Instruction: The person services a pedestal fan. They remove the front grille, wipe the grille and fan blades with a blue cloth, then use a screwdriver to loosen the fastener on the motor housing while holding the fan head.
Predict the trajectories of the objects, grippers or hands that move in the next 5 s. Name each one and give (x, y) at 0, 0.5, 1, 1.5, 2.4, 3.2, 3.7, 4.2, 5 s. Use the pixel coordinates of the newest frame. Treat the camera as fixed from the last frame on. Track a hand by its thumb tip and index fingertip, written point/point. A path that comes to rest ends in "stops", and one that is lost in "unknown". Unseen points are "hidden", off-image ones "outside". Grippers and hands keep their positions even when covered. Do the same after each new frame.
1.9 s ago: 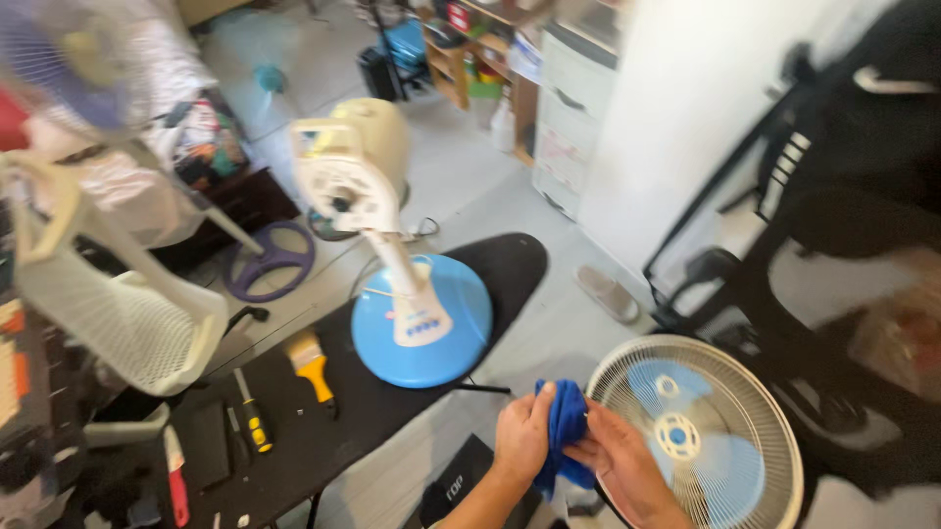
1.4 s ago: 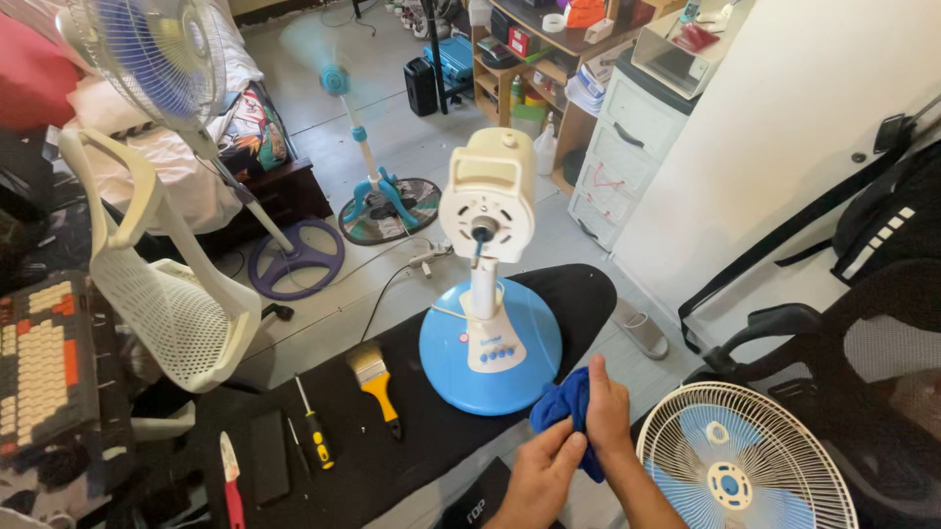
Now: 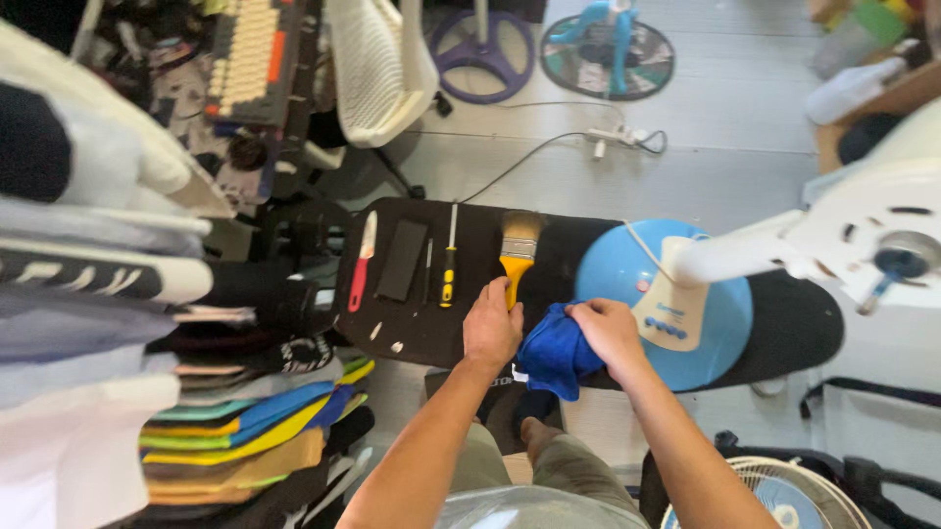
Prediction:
blue cloth: (556, 353) (449, 342) (408, 328) (390, 349) (561, 299) (538, 282) stops
yellow-handled paintbrush: (516, 257) (355, 264) (365, 259) stops
black and yellow screwdriver: (450, 264) (450, 264) (450, 264) (450, 264) (450, 264) (443, 268) (455, 269) (592, 343) (656, 354)
left hand: (520, 304)/(504, 278) (370, 305)/(351, 285) (417, 347)/(398, 306) (394, 317)/(395, 311) (573, 260)/(544, 247) (441, 286)/(433, 264) (452, 289)/(448, 263) (566, 357)/(577, 328) (622, 361)/(637, 345)
right hand: (573, 308)/(574, 316) (453, 299)/(461, 303) (431, 308)/(426, 322) (486, 301)/(490, 300) (520, 374)/(519, 364) (472, 288)/(483, 293) (523, 276)/(512, 281) (705, 296)/(677, 294) (763, 282)/(743, 277)

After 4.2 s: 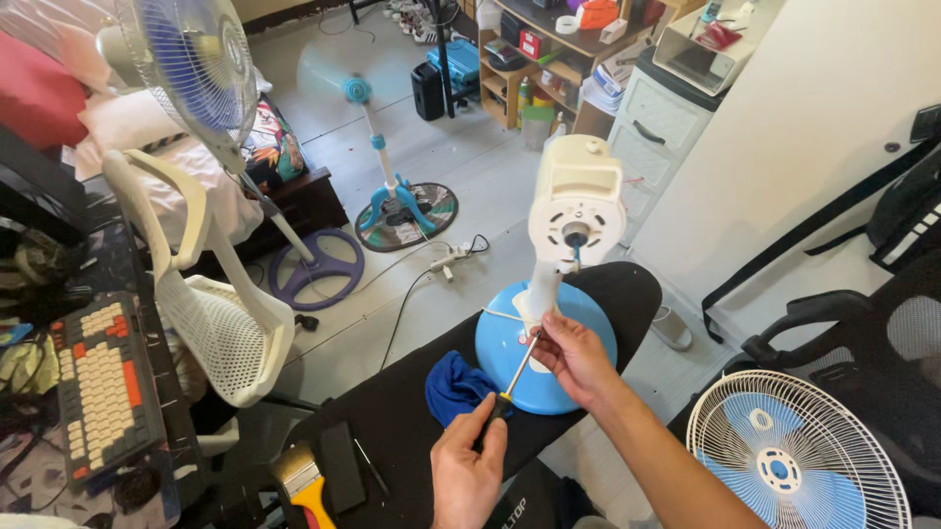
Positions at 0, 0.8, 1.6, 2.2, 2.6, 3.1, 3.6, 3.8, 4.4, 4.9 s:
black and yellow screwdriver: (504, 397) (546, 372) (555, 349) (559, 318) (559, 315) (561, 308) (566, 305) (570, 305) (588, 309) (554, 303)
white fan with blue base: (545, 287) (545, 287) (545, 287) (545, 287) (545, 287) (545, 287) (554, 269) stops
left hand: (498, 421)/(490, 395) (528, 391)/(533, 375) (542, 363)/(539, 358) (550, 332)/(535, 326) (551, 333)/(541, 330) (553, 326)/(540, 322) (554, 326)/(547, 312) (554, 319)/(555, 315) (593, 314)/(538, 313) (559, 311)/(505, 313)
right hand: (550, 315)/(536, 327) (562, 284)/(553, 289) (577, 257)/(562, 257) (566, 237)/(551, 234) (564, 239)/(550, 237) (580, 249)/(574, 258) (577, 167)/(573, 136) (571, 172)/(573, 134) (573, 172)/(570, 155) (572, 175)/(573, 171)

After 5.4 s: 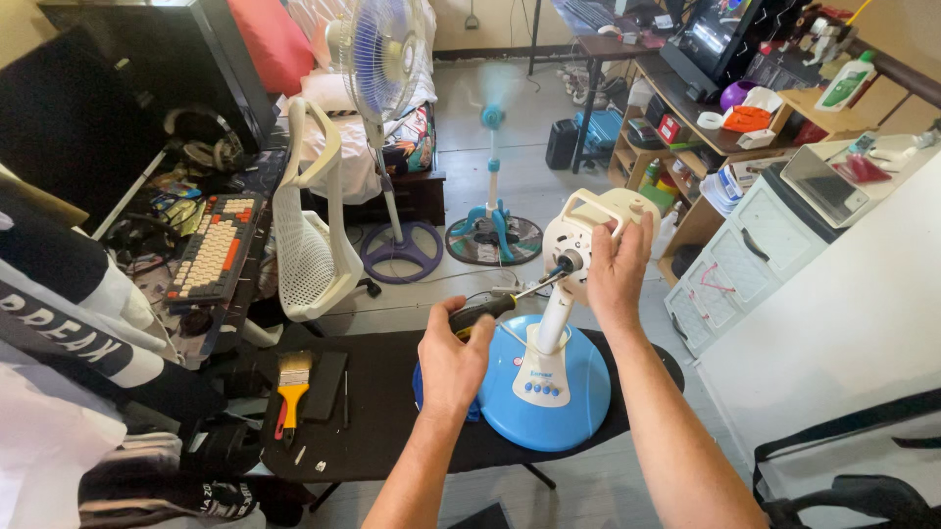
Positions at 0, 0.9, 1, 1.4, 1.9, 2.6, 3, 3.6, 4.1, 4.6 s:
black and yellow screwdriver: (501, 303) (502, 307) (506, 309) (509, 320) (508, 311) (511, 315) (503, 307) (464, 326) (374, 377) (391, 373)
left hand: (484, 305)/(458, 298) (498, 332)/(455, 298) (488, 326)/(455, 302) (508, 333)/(451, 293) (521, 334)/(465, 289) (483, 318)/(462, 302) (501, 325)/(471, 301) (442, 344)/(440, 333) (389, 400)/(369, 387) (467, 406)/(454, 358)
right hand: (602, 232)/(608, 227) (602, 235)/(611, 230) (604, 235)/(610, 231) (600, 236)/(608, 229) (601, 238)/(611, 228) (604, 235)/(612, 230) (604, 236)/(614, 231) (607, 240)/(628, 216) (529, 387)/(557, 363) (494, 447)/(505, 415)

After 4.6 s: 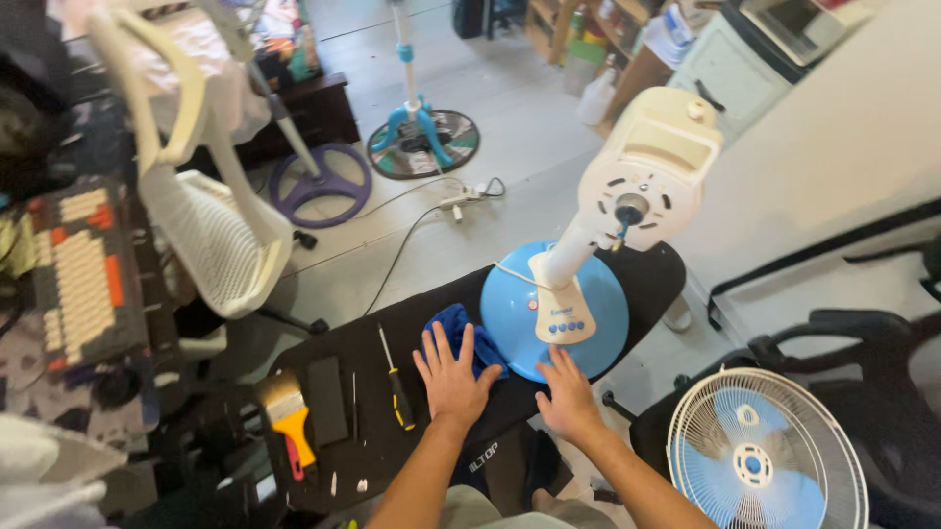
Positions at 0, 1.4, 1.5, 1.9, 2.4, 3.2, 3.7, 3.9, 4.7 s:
blue cloth: (462, 335) (590, 86) (564, 112) (539, 146) (754, 106) (747, 118) (848, 111) (775, 144) (680, 221)
white fan with blue base: (573, 253) (612, 247) (613, 250) (627, 253) (630, 247) (650, 262) (632, 259) (636, 253) (642, 268)
left hand: (497, 364)/(466, 319) (559, 99)/(557, 100) (544, 119)/(554, 123) (505, 135)/(495, 159) (687, 105)/(649, 114) (720, 133)/(620, 74) (685, 134)/(584, 94) (681, 136)/(586, 100) (702, 134)/(617, 143)
right hand: (533, 392)/(534, 358) (661, 164)/(626, 149) (658, 165)/(624, 151) (674, 181)/(643, 156) (701, 148)/(738, 113) (794, 92)/(761, 87) (857, 78)/(878, 50) (674, 192)/(725, 153) (654, 210)/(622, 190)

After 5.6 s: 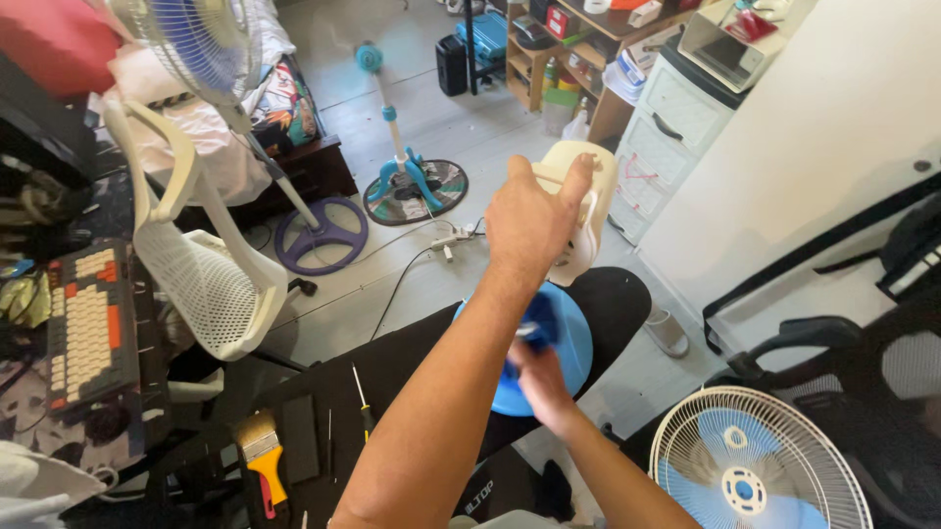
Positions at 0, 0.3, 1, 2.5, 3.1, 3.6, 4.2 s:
blue cloth: (535, 329) (513, 376) (467, 318) (549, 323) (579, 316) (584, 325) (461, 396)
white fan with blue base: (563, 272) (516, 293) stops
left hand: (591, 160)/(536, 184) (527, 178)/(511, 169) (472, 318)/(463, 309) (556, 342)/(554, 326) (579, 337)/(576, 319) (594, 344)/(587, 340) (475, 408)/(465, 395)
right hand: (505, 328)/(499, 347) (495, 365)/(497, 375) (510, 411)/(545, 339) (547, 395)/(570, 324) (546, 411)/(591, 337) (544, 414)/(600, 340) (547, 416)/(569, 342)

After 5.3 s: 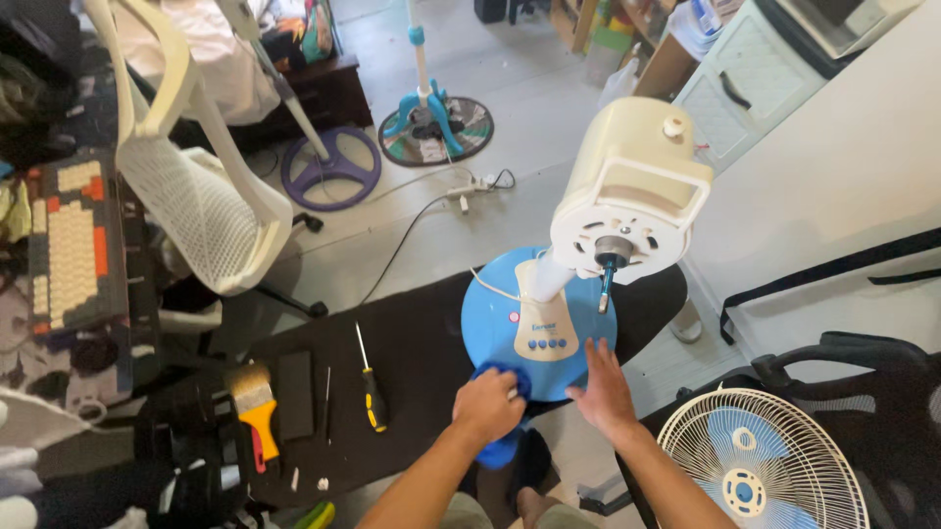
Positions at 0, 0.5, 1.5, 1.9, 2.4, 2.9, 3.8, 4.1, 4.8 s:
blue cloth: (503, 416) (356, 372) (422, 351) (393, 371) stops
black and yellow screwdriver: (369, 381) (366, 382) (361, 385) (375, 373) (526, 304) (575, 305) (590, 306) stops
white fan with blue base: (557, 272) (557, 272) (557, 272) (557, 272) (557, 272) (556, 245) stops
left hand: (516, 394)/(512, 384) (354, 354)/(343, 344) (365, 404)/(357, 392) (380, 405)/(375, 381) (519, 346)/(503, 301) (563, 338)/(550, 299) (574, 338)/(561, 300) stops
right hand: (562, 388)/(588, 330) (526, 379)/(534, 342) (426, 391)/(428, 337) (411, 362)/(440, 308) (619, 234)/(699, 164) (597, 219)/(604, 160) stops

